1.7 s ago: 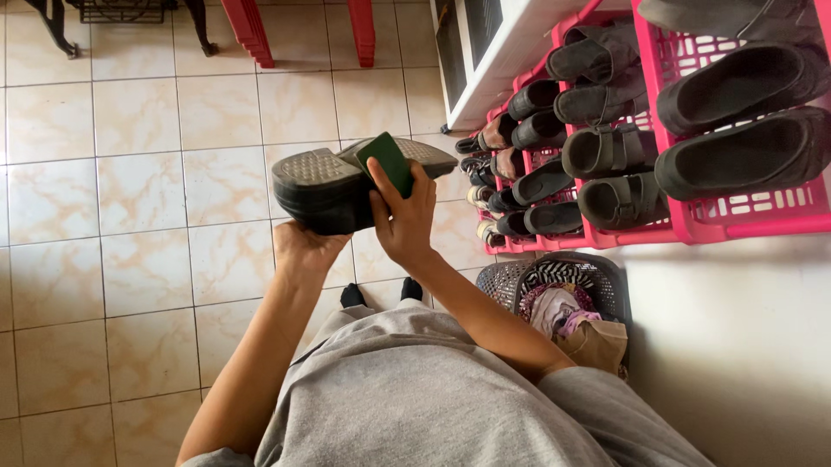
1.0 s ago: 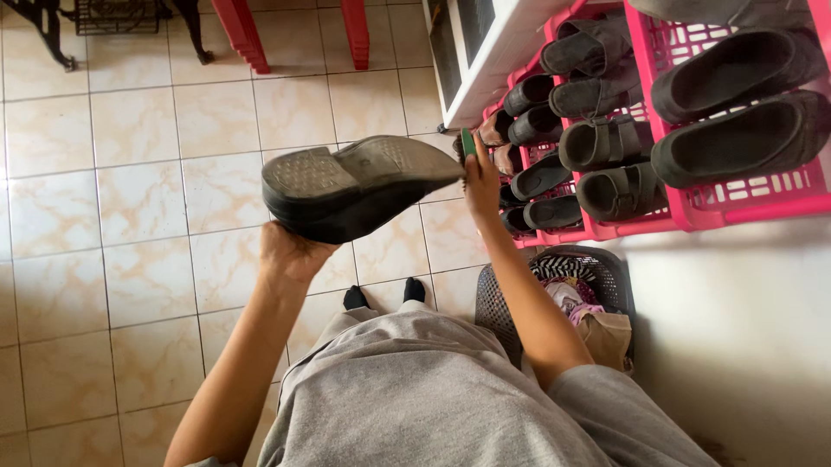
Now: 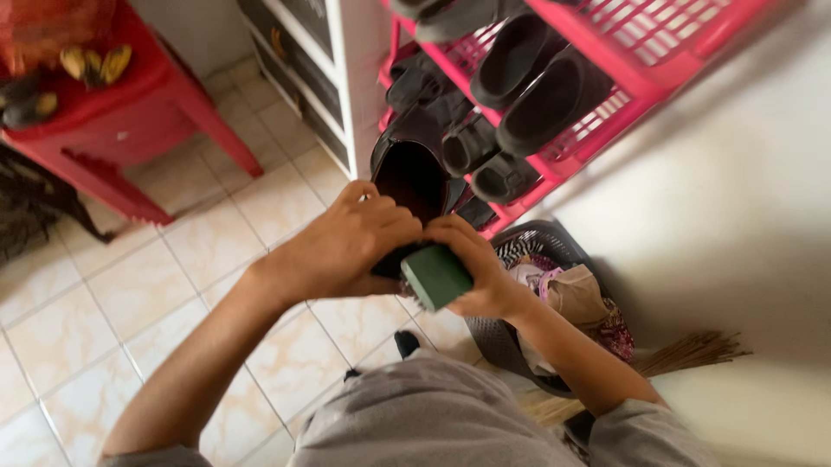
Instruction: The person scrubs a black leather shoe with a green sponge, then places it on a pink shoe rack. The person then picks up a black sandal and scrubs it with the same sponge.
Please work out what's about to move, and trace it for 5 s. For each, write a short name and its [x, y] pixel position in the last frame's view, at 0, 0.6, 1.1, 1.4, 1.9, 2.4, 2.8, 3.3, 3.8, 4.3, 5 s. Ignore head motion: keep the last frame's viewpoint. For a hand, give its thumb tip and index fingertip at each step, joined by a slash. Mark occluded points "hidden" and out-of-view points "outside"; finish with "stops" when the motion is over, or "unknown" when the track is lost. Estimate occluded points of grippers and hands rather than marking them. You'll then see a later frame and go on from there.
black leather shoe: [413, 182] [523, 21] outside outside outside outside outside stops
green scrubbing brush: [436, 276] [499, 172] [573, 12] outside outside outside outside outside outside outside outside
left hand: [404, 293]/[417, 246] [467, 146]/[495, 118] [544, 5]/outside outside outside outside outside outside outside outside [343, 4]/[330, 1]
right hand: [425, 290]/[423, 236] [493, 158]/[511, 121] [575, 28]/outside outside outside outside outside outside outside outside outside

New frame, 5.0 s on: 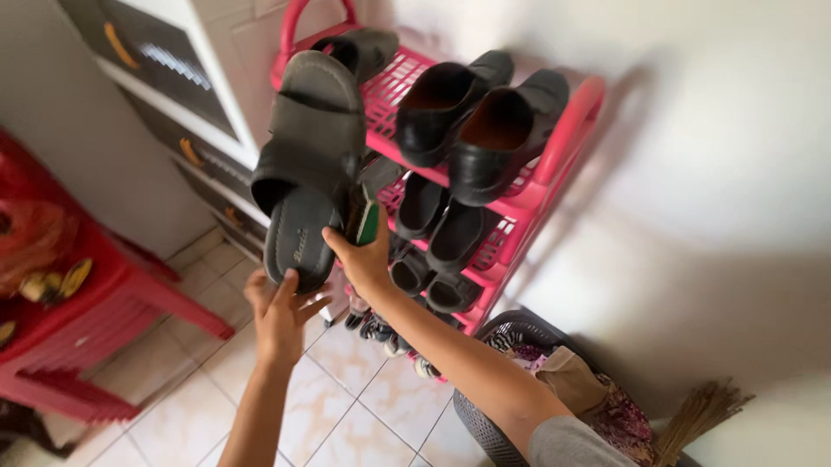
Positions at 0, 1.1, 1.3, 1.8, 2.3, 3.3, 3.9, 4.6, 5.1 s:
green scrubbing brush: [365, 217] outside outside outside outside outside outside outside outside
black slide sandal: [309, 169] outside outside outside outside outside outside outside outside
left hand: [288, 278]/[276, 273] outside outside outside outside outside outside outside outside
right hand: [325, 231]/[351, 203] outside outside outside outside outside outside outside outside

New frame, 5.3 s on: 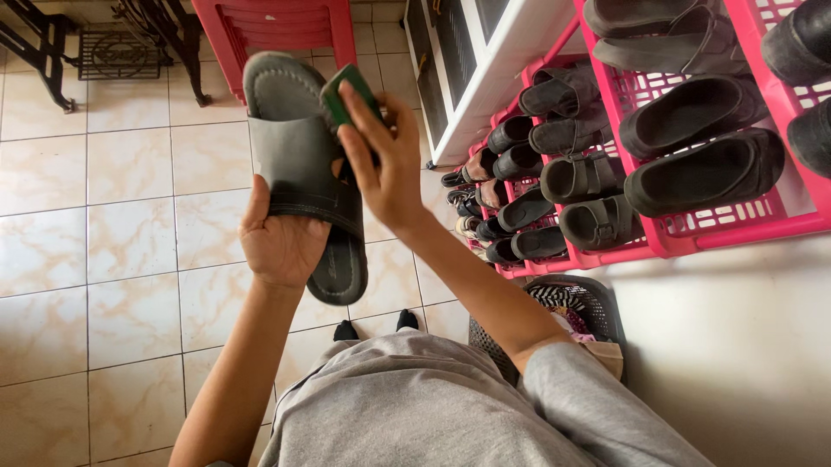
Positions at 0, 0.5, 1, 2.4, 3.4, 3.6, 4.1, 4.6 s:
green scrubbing brush: [351, 101] [349, 117] [354, 127] [392, 206] [298, 243] [324, 169] [348, 148] [377, 122]
black slide sandal: [304, 175] [319, 198] [336, 210] [333, 226] [324, 210] [317, 222] [329, 229] [338, 235]
left hand: [250, 175]/[300, 151] [194, 207]/[323, 165] [227, 214]/[348, 183] [352, 225]/[334, 232] [206, 178]/[269, 190] [206, 179]/[271, 195] [316, 229]/[279, 220] [337, 242]/[297, 229]
right hand: [349, 132]/[352, 93] [335, 153]/[332, 116] [342, 161]/[337, 130] [383, 253]/[370, 173] [290, 283]/[268, 253] [306, 205]/[298, 168] [331, 182]/[324, 144] [358, 157]/[356, 117]

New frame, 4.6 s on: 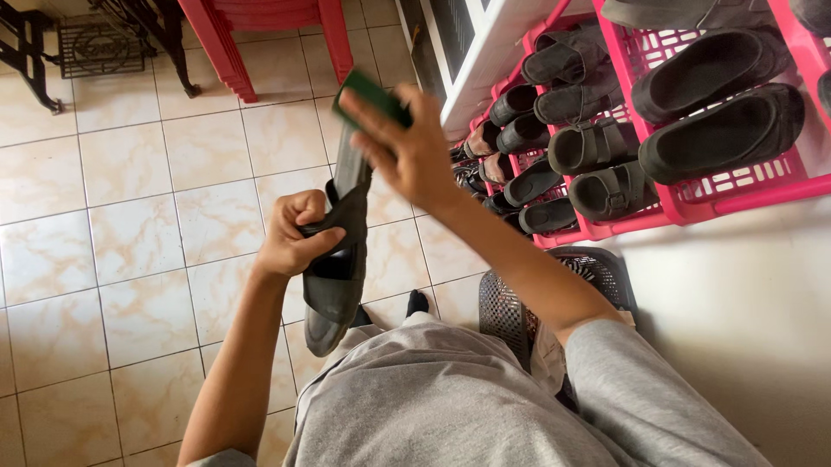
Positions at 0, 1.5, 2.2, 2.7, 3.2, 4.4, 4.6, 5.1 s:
green scrubbing brush: [371, 105] [390, 204] [309, 202] [305, 206] [331, 217] [340, 233] [316, 210] [327, 209]
black slide sandal: [340, 227] [271, 181] [271, 176] [257, 174] [250, 170] [243, 173] [261, 172] [257, 181]
left hand: [340, 235]/[297, 225] [216, 215]/[273, 150] [238, 212]/[289, 161] [227, 206]/[286, 160] [215, 199]/[292, 152] [205, 203]/[287, 151] [227, 207]/[292, 151] [218, 213]/[302, 161]
right hand: [355, 145]/[350, 102] [365, 217]/[387, 187] [303, 225]/[296, 191] [309, 243]/[297, 208] [345, 254]/[331, 229] [352, 272]/[337, 246] [324, 252]/[311, 223] [340, 257]/[326, 231]

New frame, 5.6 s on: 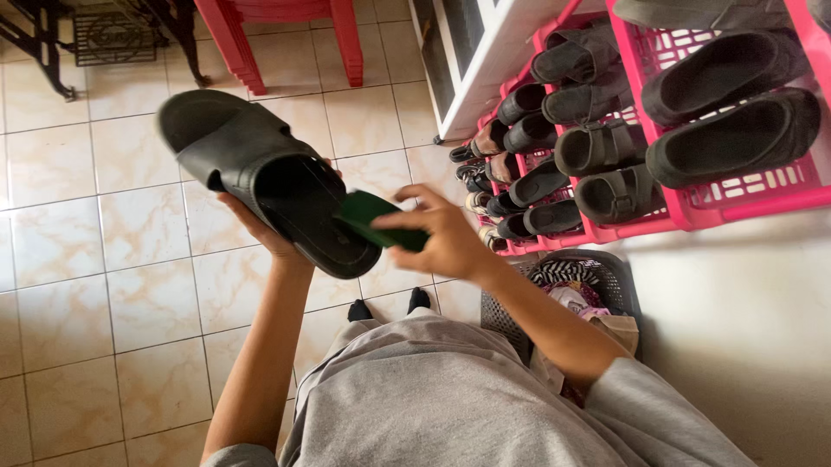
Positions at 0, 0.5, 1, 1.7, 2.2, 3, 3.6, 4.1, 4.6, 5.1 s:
green scrubbing brush: [380, 222] [294, 172] [310, 168] [343, 120] [361, 107] [335, 168] [343, 179] [328, 208] [330, 204] [335, 198]
black slide sandal: [266, 182] [305, 198] [335, 219] [333, 217] [326, 218] [287, 197] [273, 190] [288, 183] [277, 180] [294, 186]
left hand: [217, 197]/[297, 153] [260, 196]/[309, 174] [285, 206]/[360, 207] [283, 204]/[371, 216] [286, 198]/[370, 206] [249, 198]/[315, 179] [241, 203]/[296, 171] [259, 198]/[298, 167] [252, 199]/[283, 171] [259, 198]/[297, 169]
right hand: [397, 255]/[380, 224] [326, 206]/[283, 182] [337, 203]/[294, 186] [358, 156]/[331, 127] [367, 141]/[359, 102] [332, 199]/[327, 156] [348, 207]/[344, 166] [322, 234]/[312, 200] [322, 245]/[323, 214] [328, 228]/[321, 196]

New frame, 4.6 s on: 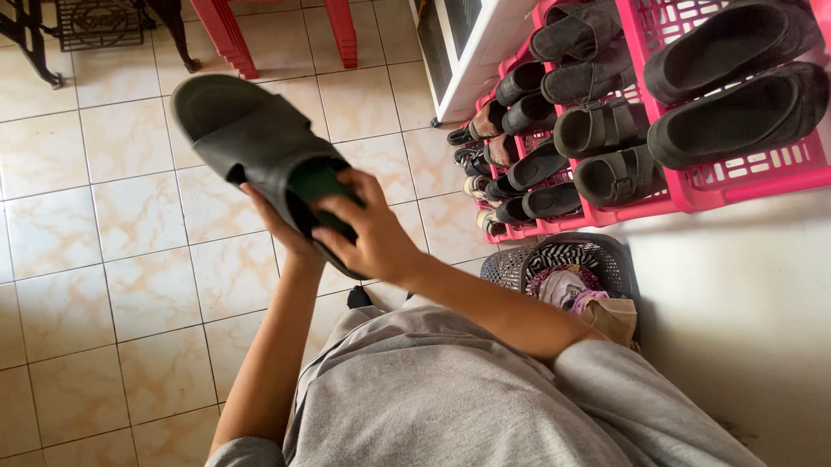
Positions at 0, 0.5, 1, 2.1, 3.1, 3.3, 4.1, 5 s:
green scrubbing brush: [325, 192] [330, 186] [320, 190] [290, 157] [323, 173] [317, 131] [313, 127] [379, 159]
black slide sandal: [270, 169] [288, 175] [280, 173] [308, 194] [315, 202] [331, 210] [334, 215] [316, 206]
left hand: [245, 189]/[277, 159] [252, 188]/[290, 157] [250, 192]/[281, 159] [277, 192]/[311, 170] [267, 184]/[325, 178] [285, 183]/[338, 183] [293, 189]/[346, 197] [272, 189]/[323, 186]
right hand: [318, 235]/[318, 202] [324, 217]/[316, 185] [323, 235]/[317, 207] [305, 184]/[282, 151] [333, 208]/[311, 178] [324, 168]/[301, 139] [319, 162]/[297, 135] [381, 163]/[370, 133]

